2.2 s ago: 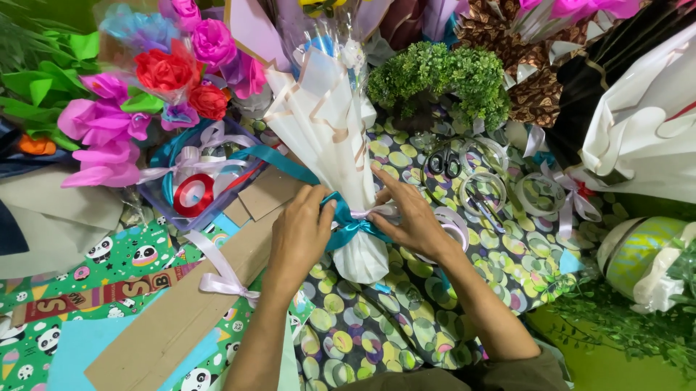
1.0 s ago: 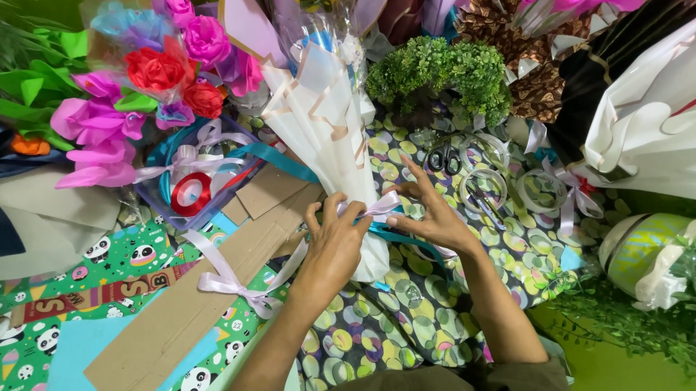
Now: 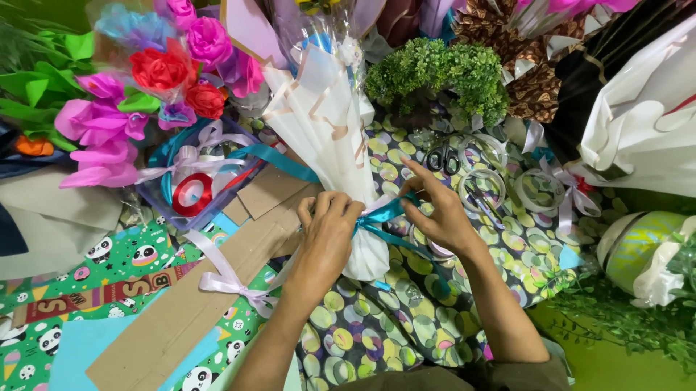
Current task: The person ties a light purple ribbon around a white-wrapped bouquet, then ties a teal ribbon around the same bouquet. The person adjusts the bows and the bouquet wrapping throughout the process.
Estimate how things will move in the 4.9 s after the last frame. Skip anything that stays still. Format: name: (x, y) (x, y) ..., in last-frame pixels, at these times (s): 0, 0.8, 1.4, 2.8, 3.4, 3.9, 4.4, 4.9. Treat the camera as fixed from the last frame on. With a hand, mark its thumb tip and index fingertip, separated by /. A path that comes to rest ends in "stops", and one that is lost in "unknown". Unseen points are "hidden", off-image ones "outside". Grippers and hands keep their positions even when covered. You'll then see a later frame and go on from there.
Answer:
white-wrapped bouquet: (331, 144) (331, 143) (330, 144) (331, 143) (330, 143) (331, 142) (339, 142) (363, 90)
left hand: (341, 224)/(362, 212) (349, 218)/(352, 212) (348, 216)/(347, 213) (362, 235)/(347, 212) (337, 240)/(328, 201) (364, 232)/(320, 188) (391, 234)/(351, 194) (381, 189)/(342, 128)
right hand: (406, 203)/(404, 158) (378, 233)/(375, 227) (364, 222)/(364, 216) (361, 203)/(369, 150) (391, 223)/(404, 163) (411, 212)/(405, 171) (378, 253)/(396, 168) (434, 80)/(416, 72)

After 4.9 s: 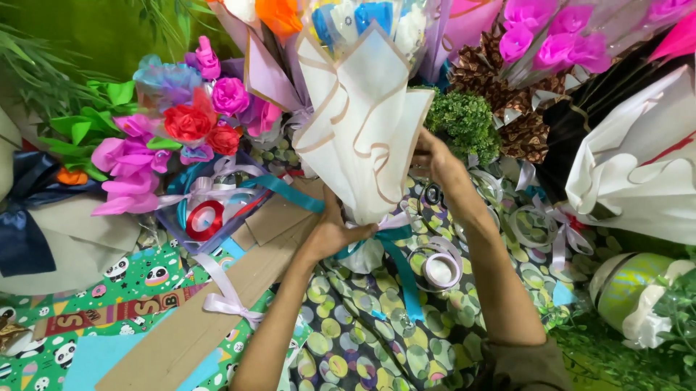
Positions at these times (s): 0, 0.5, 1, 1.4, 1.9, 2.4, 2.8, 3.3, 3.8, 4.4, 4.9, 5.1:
white-wrapped bouquet: (362, 136) (369, 119) (366, 113) (356, 106) (353, 102) (354, 103) (354, 104) (345, 103) (341, 109) stops
light purple ribbon bow: (201, 193) (201, 193) (201, 193) (201, 193) (201, 193) (201, 193) (201, 193) (201, 193) (201, 193) (201, 193) (189, 204) (179, 210)
left hand: (376, 225)/(343, 168) (378, 212)/(336, 156) (376, 209)/(341, 155) (372, 204)/(341, 153) (371, 203)/(339, 158) (350, 188)/(329, 160) (338, 185)/(331, 175) (303, 132)/(265, 102) (307, 208)/(298, 186) (230, 216)/(225, 209) (171, 206)/(183, 211) (147, 212)/(160, 207)
right hand: (422, 136)/(409, 123) (428, 78)/(439, 47) (432, 81)/(421, 75) (385, 106)/(381, 115) (361, 167)/(363, 141) (359, 169)/(379, 127) (346, 213)/(387, 145) (350, 212)/(398, 146) (378, 191)/(423, 137) (396, 197)/(420, 148) (407, 199)/(425, 158) (424, 198)/(438, 162)

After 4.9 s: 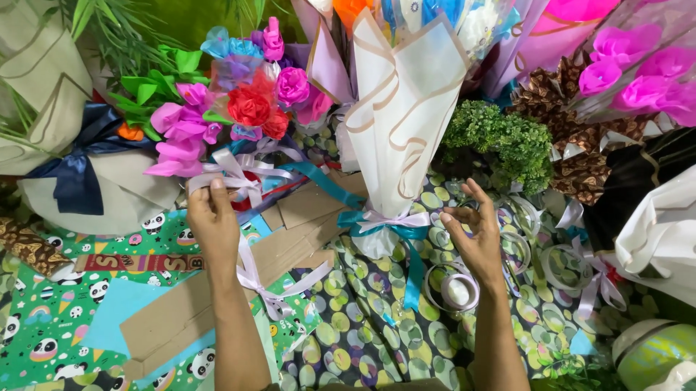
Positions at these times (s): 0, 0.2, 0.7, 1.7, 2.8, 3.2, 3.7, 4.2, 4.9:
light purple ribbon bow: (231, 178) (221, 183) (261, 174) (291, 173) stops
light purple ribbon roll: (457, 289) (457, 289) (457, 289) (482, 286) (479, 288) (480, 287) (482, 282) stops
left hand: (215, 180)/(225, 186) (195, 182)/(206, 179) (245, 181)/(242, 176) (487, 242)/(483, 222) (493, 248)/(487, 257) (475, 235)/(482, 243) (481, 234)/(484, 242) (470, 227)/(463, 236) (471, 230)/(470, 237)
right hand: (443, 216)/(471, 179) (461, 219)/(483, 186) (472, 263)/(464, 242) (479, 247)/(476, 237) (538, 243)/(538, 268) (540, 233)/(517, 246) (500, 236)/(497, 239) (522, 225)/(514, 230) (484, 241)/(483, 241)

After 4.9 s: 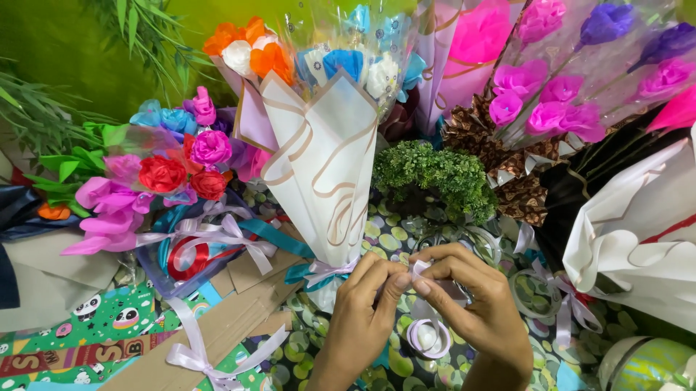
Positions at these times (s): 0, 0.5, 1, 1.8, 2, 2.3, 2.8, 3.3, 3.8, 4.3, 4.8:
left hand: (402, 273)/(410, 280) (396, 265)/(397, 275) (386, 264)/(399, 259) (389, 265)/(395, 256) (395, 269)/(400, 258) (390, 270)/(409, 268) (412, 290)/(424, 261) (398, 272)/(399, 278) (403, 274)/(403, 268) (399, 271)/(399, 267) (410, 279)/(408, 275)
right hand: (417, 283)/(418, 283) (405, 292)/(407, 283) (413, 277)/(410, 272) (405, 285)/(400, 253) (409, 277)/(399, 252) (415, 277)/(408, 270) (420, 287)/(422, 283) (431, 269)/(411, 256) (416, 274)/(414, 266) stops

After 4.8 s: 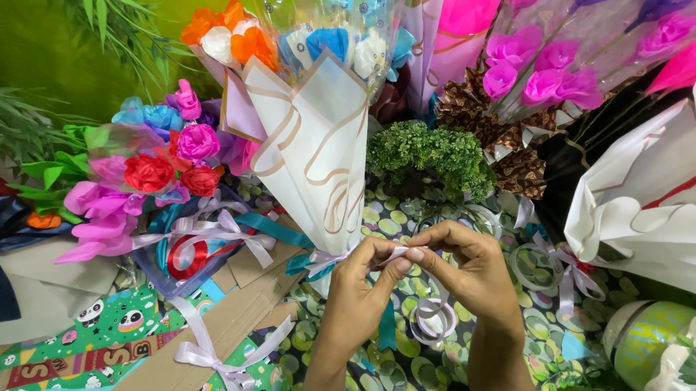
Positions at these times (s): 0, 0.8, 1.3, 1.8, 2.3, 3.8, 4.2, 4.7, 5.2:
left hand: (408, 259)/(406, 256) (401, 254)/(402, 253) (398, 253)/(397, 248) (398, 252)/(397, 251) (380, 242)/(381, 243) (391, 247)/(392, 247) (391, 248)/(389, 244) (379, 248)/(387, 237) (362, 261)/(381, 252)
right hand: (412, 255)/(410, 245) (416, 252)/(404, 245) (405, 248)/(403, 250) (405, 248)/(401, 251) (398, 260)/(395, 257) (398, 265)/(394, 246) (408, 254)/(400, 239) (422, 243)/(415, 226) (417, 257)/(409, 258)

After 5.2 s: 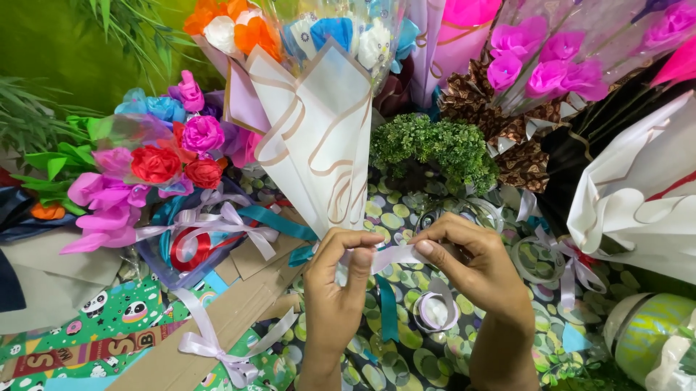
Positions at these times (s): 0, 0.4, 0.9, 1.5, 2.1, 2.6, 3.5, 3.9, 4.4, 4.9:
light purple ribbon bow: (225, 220) (225, 220) (225, 220) (211, 218) (205, 229) (174, 259) stops
light purple ribbon roll: (435, 307) (435, 313) (422, 314) (432, 341) stops
teal ribbon roll with loose tail: (269, 218) (269, 218) (269, 218) (269, 218) (269, 218) (269, 218) (249, 235) (253, 219) (254, 233) (276, 266)
red ribbon roll: (190, 248) (190, 248) (190, 248) (190, 248) (201, 231) (177, 250) stops
left hand: (365, 248)/(383, 241) (380, 250)/(386, 248) (320, 247)/(320, 231) (226, 236)/(226, 233) (217, 226)/(215, 222) (213, 227)/(222, 221) (223, 227)/(227, 230) (230, 217)/(234, 220) (222, 214)/(227, 215) (363, 266)/(363, 259)
right hand: (419, 247)/(411, 248) (413, 265)/(415, 269) (465, 243)/(468, 252) (467, 232)/(470, 233) (472, 231)/(477, 236) (459, 237)/(462, 243) (458, 237)/(462, 246) (466, 237)/(469, 245) (452, 242)/(456, 249) (365, 288)/(352, 277)

